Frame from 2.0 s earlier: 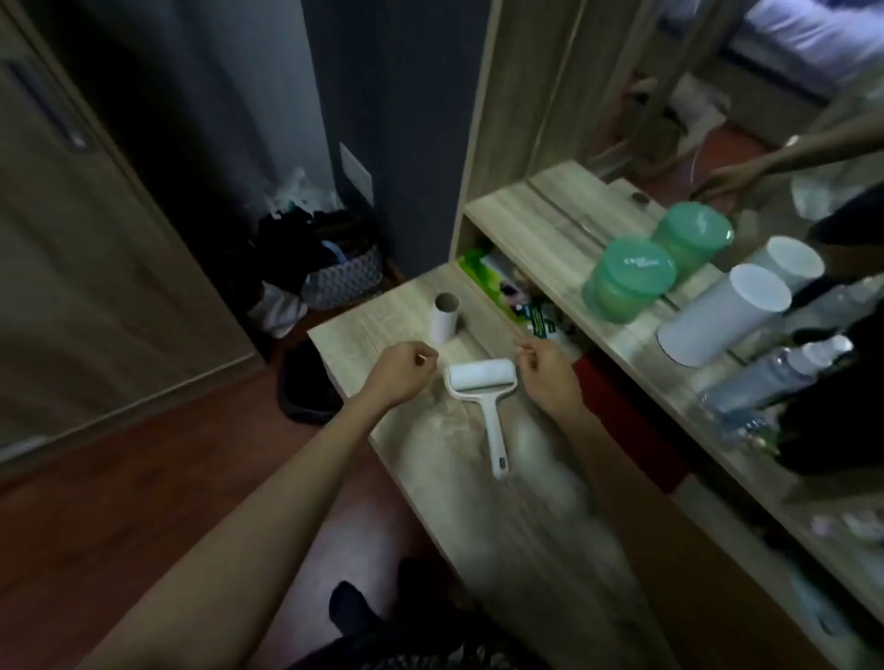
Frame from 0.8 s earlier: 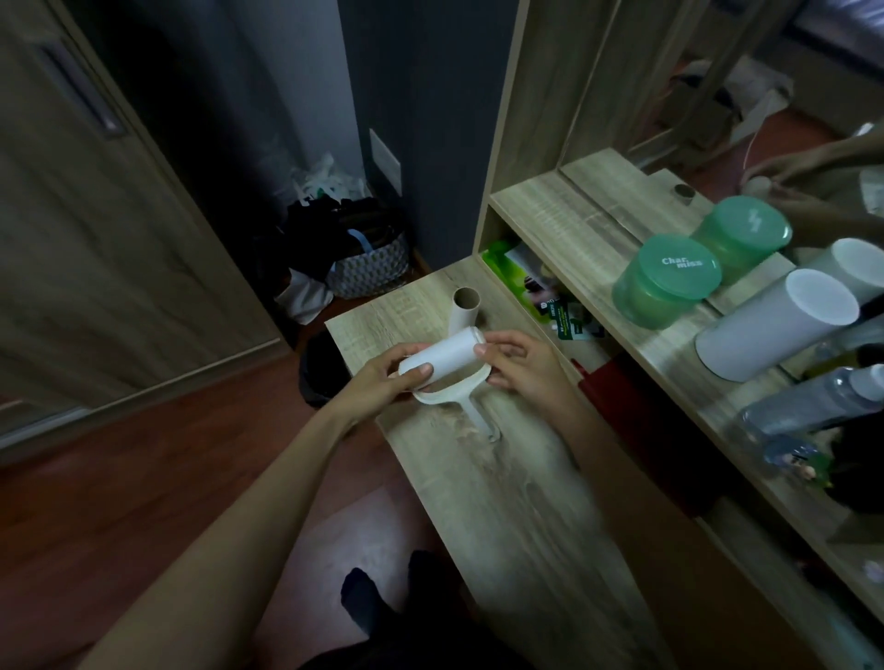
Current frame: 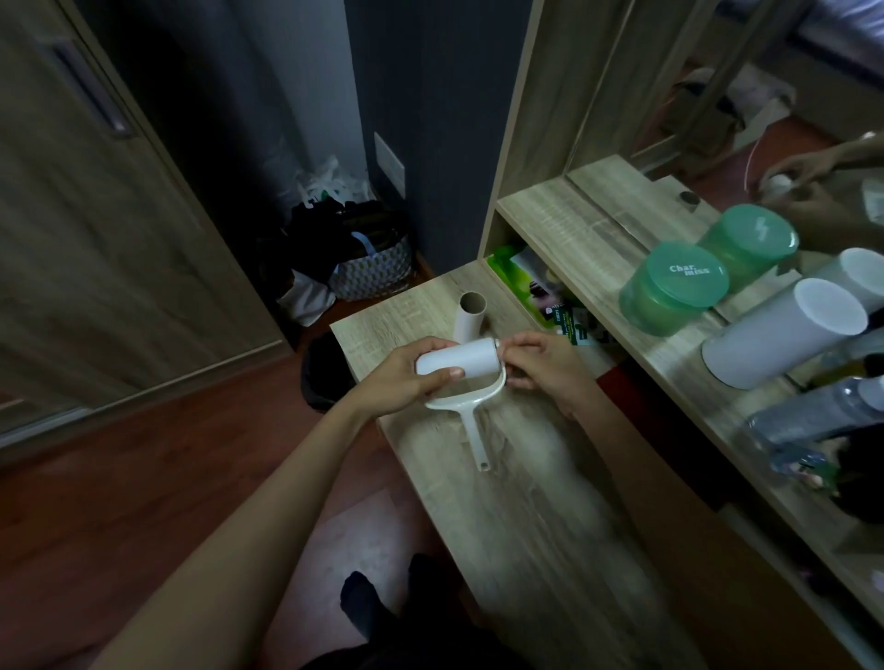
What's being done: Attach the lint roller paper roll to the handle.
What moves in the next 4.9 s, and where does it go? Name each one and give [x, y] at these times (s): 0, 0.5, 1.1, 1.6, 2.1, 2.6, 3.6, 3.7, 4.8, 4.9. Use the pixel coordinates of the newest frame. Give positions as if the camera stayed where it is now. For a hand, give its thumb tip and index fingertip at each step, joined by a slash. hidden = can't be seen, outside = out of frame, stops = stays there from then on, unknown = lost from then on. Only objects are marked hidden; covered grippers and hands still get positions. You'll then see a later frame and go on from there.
white lint roller handle: [468, 416] [460, 420] [473, 426] [470, 427] [485, 438] [521, 448] [526, 443] stops
white paper roll: [457, 361] [451, 361] [459, 363] [452, 372] [456, 367] [438, 365] [444, 359] stops
left hand: [460, 371]/[462, 353] [453, 368]/[457, 353] [461, 369]/[471, 361] [455, 371]/[457, 374] [449, 362]/[451, 371] [430, 359]/[432, 370] [418, 337]/[423, 343] [415, 334]/[421, 341] stops
right hand: [498, 355]/[495, 349] [491, 371]/[494, 354] [493, 367]/[503, 357] [487, 366]/[486, 354] [482, 379]/[496, 371] [509, 391]/[511, 391] [471, 371]/[479, 352] [467, 373]/[478, 356] [463, 368]/[486, 354] [464, 367]/[486, 351]

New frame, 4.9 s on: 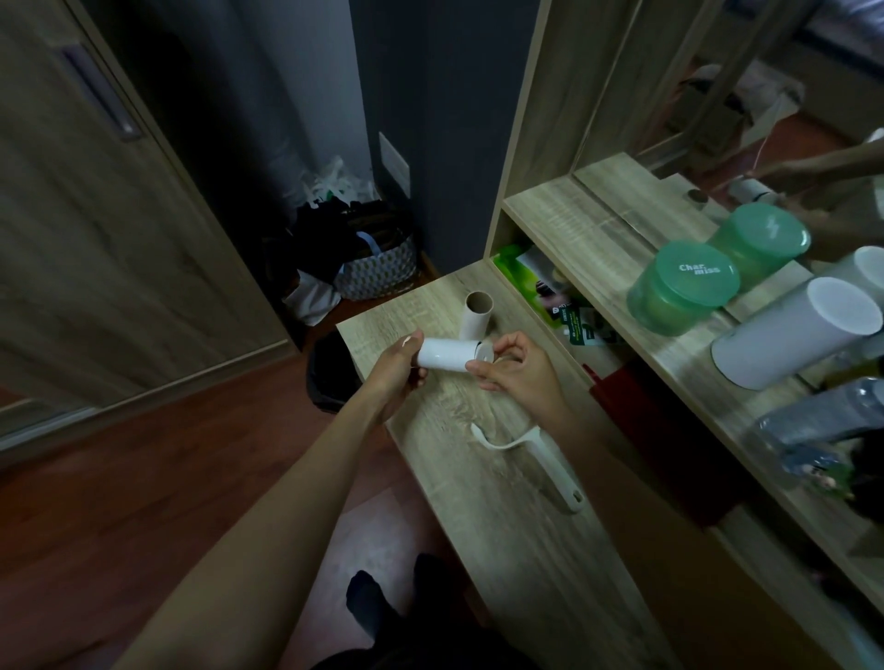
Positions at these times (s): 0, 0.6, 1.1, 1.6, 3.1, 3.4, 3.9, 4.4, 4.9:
white paper roll: [450, 355] [421, 350] [426, 353] [461, 352] [486, 349] stops
round white end cap: [485, 354] [480, 375] [474, 383] stops
left hand: [420, 331]/[432, 341] [391, 344]/[393, 339] [403, 353]/[404, 346] [430, 350]/[432, 336] [457, 362]/[456, 332] [453, 368]/[452, 341] [449, 372]/[450, 347] [448, 364]/[451, 343] [461, 354]/[456, 323]
right hand: [471, 368]/[493, 351] [485, 378]/[485, 370] [482, 347]/[478, 354] [487, 340]/[489, 335] [510, 336]/[502, 341] stops

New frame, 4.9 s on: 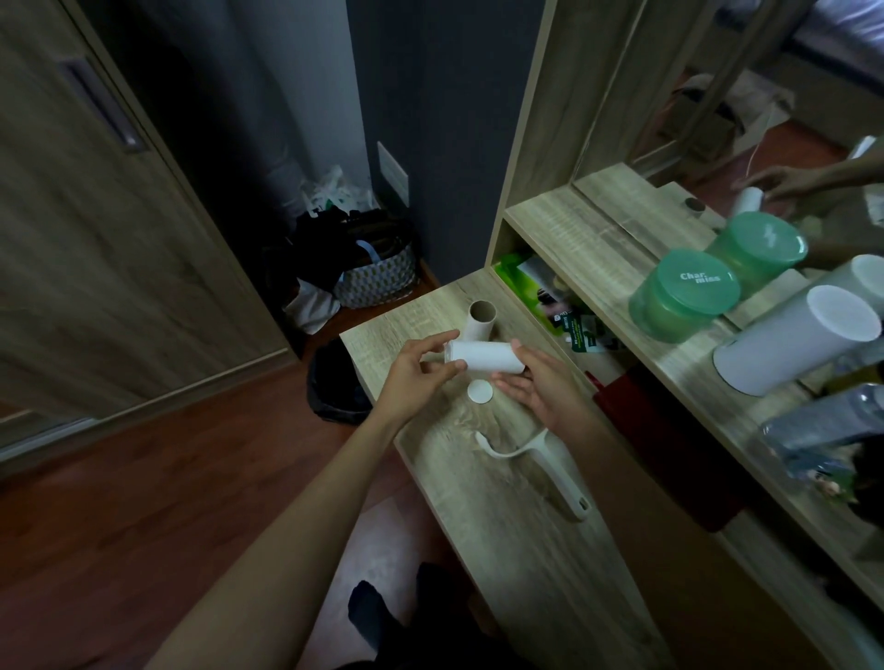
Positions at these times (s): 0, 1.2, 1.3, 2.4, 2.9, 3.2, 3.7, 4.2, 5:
white paper roll: [486, 356] [495, 359] [497, 359] [417, 346] [288, 349] [315, 379] [342, 386] [353, 394] [353, 394]
round white end cap: [449, 354] [450, 352] [444, 359] [432, 365] stops
left hand: [466, 364]/[461, 333] [467, 362]/[457, 342] [453, 363]/[447, 350] [387, 339]/[387, 315] [252, 336]/[245, 327] [285, 358]/[276, 355] [317, 376]/[313, 361] [282, 356]/[286, 345] [378, 359]/[385, 348]
right hand: [511, 344]/[506, 349] [523, 345]/[516, 349] [525, 346]/[518, 349] [435, 333]/[433, 316] [334, 319]/[347, 309] [342, 316]/[354, 312] [346, 315]/[357, 315] [348, 316]/[356, 318] [465, 307]/[465, 289]

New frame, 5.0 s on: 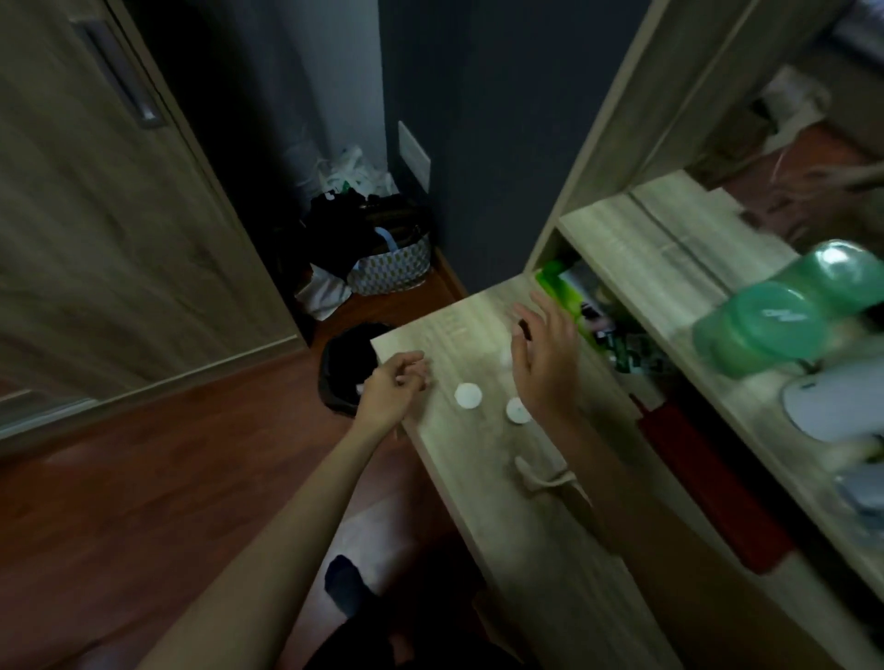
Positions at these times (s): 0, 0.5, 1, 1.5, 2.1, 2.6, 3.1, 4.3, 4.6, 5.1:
white lint roller handle: [564, 479] [564, 479] [564, 479] [564, 479] [564, 479] [564, 479] [564, 479] [561, 449] [538, 421] [529, 416]
white paper roll: [517, 343] [515, 341] [493, 350] [484, 354] [456, 359] [456, 368] [473, 389] [475, 391] [477, 391] [484, 396]
round white end cap: [518, 410] [518, 410] [518, 410] [518, 410] [513, 416] [503, 366] hidden hidden hidden hidden
round white end cap: [468, 395] [479, 397] [463, 360] [452, 361] hidden hidden hidden hidden hidden hidden
left hand: [415, 373]/[420, 361] [476, 403]/[479, 378] [458, 360]/[455, 352] [453, 356]/[454, 345] [429, 363]/[426, 355] [425, 371]/[424, 364] [469, 411]/[464, 389] [488, 418]/[466, 362] [490, 414]/[473, 362] [496, 424]/[480, 366]
right hand: [517, 327]/[516, 306] [516, 342]/[518, 311] [521, 350]/[530, 326] [512, 355]/[516, 336] [512, 424]/[506, 403] [505, 367]/[502, 355] [509, 371]/[503, 358] [571, 416]/[559, 416] [539, 372]/[526, 372] [527, 366]/[516, 360]

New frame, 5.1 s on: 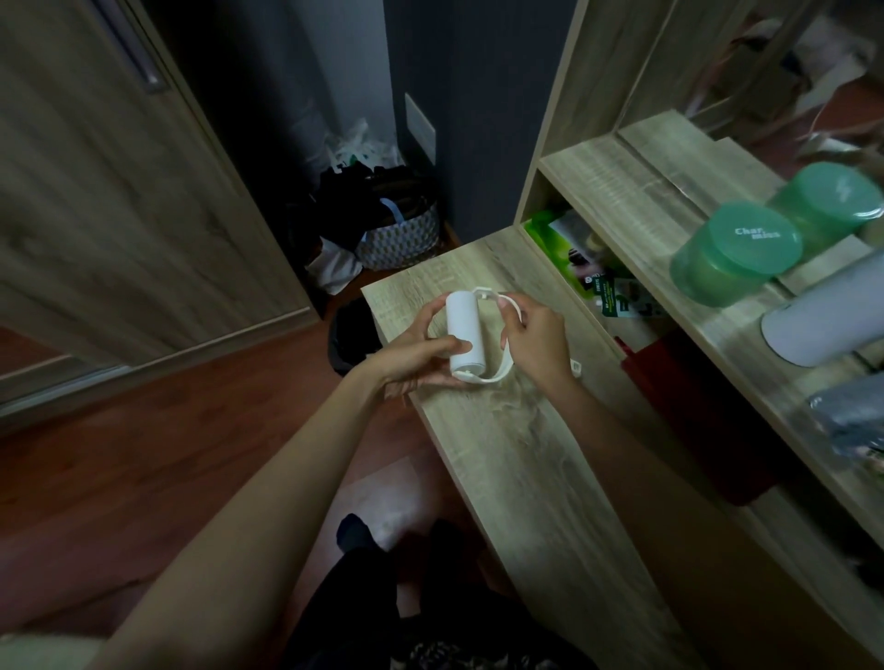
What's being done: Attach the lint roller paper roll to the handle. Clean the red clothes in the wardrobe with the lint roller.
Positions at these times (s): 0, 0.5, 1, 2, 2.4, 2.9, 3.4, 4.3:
white lint roller handle: [508, 351] [507, 352] [505, 356] [490, 343] [490, 343] [496, 341] [489, 332] [352, 277]
white paper roll: [466, 333] [463, 335] [469, 336] [452, 325] [454, 323] [458, 325] [455, 299] [366, 235]
left hand: [471, 352]/[459, 301] [471, 353]/[457, 302] [471, 353]/[468, 300] [446, 352]/[451, 295] [446, 353]/[452, 296] [452, 355]/[455, 300] [445, 326]/[449, 280] [309, 225]/[315, 227]
right hand: [505, 299]/[496, 297] [506, 304]/[499, 306] [504, 309]/[493, 314] [493, 301]/[480, 341] [495, 299]/[480, 331] [502, 301]/[489, 329] [502, 293]/[477, 342] [390, 260]/[375, 310]

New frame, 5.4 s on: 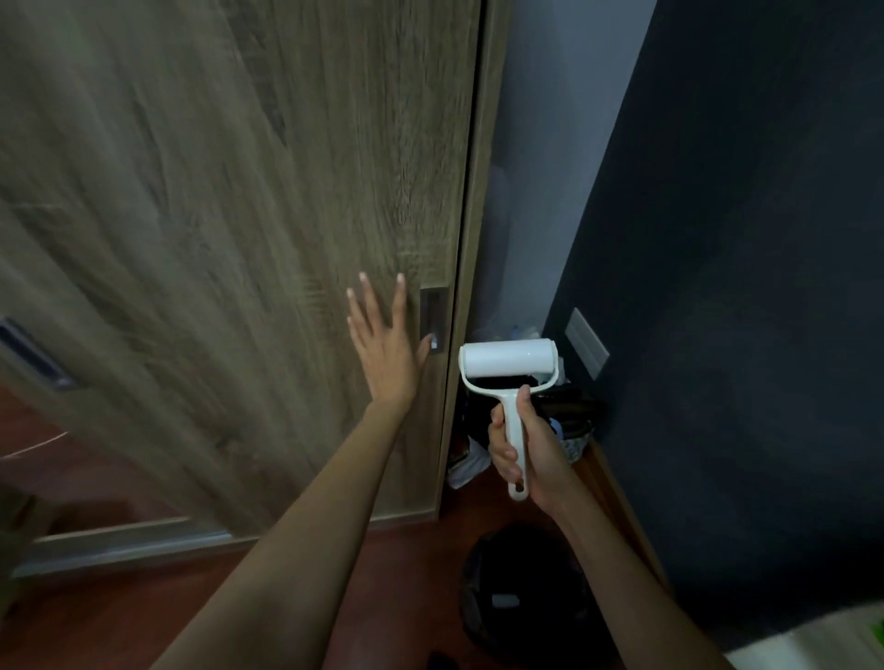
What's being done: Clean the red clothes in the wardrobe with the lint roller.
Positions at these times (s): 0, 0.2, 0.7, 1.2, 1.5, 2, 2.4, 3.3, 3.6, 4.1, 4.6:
white lint roller handle: [511, 412] [517, 392] [494, 372] [401, 365] [322, 358] [197, 345] [119, 330] [63, 311] [72, 287] [59, 254] outside
white paper roll: [508, 358] [514, 342] [489, 324] [395, 315] [318, 307] [188, 292] [107, 274] [46, 259] [48, 236] [25, 202] outside
wooden sliding wardrobe door: [262, 263] [278, 249] [268, 236] [132, 233] [21, 231] outside outside outside outside stops
left hand: [434, 340]/[395, 280] [442, 328]/[406, 262] [421, 326]/[401, 272] [333, 332]/[302, 278] [260, 337]/[209, 281] [147, 345]/[80, 285] [71, 352]/outside outside outside outside outside
right hand: [524, 389]/[493, 427] [528, 372]/[500, 407] [504, 352]/[479, 387] [410, 345]/[384, 382] [326, 353]/[307, 373] [193, 345]/[158, 350] [108, 329]/[107, 356] [17, 325]/[84, 344] [22, 301]/[92, 319] [13, 272]/[91, 288] outside

